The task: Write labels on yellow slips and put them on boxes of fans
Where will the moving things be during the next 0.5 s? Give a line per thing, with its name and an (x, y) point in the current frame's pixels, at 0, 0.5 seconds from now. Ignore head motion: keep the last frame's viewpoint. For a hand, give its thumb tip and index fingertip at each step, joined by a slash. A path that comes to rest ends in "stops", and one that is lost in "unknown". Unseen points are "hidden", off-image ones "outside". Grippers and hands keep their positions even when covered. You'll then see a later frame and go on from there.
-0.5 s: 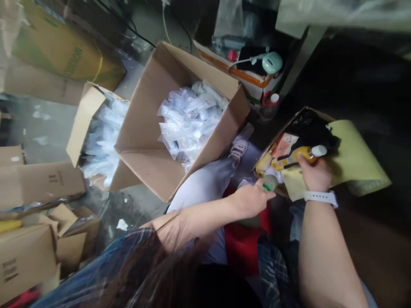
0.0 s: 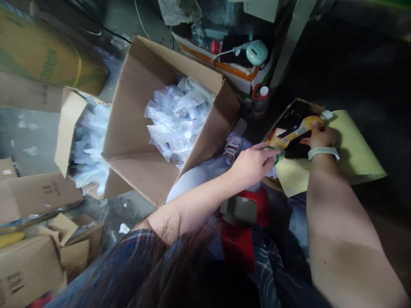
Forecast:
orange drink bottle with white cap: (312, 124) (307, 116)
small bottle with green cap: (277, 156) (288, 131)
left hand: (273, 157)/(282, 153) (291, 126)/(295, 127)
right hand: (313, 122)/(310, 127) (358, 169)/(348, 169)

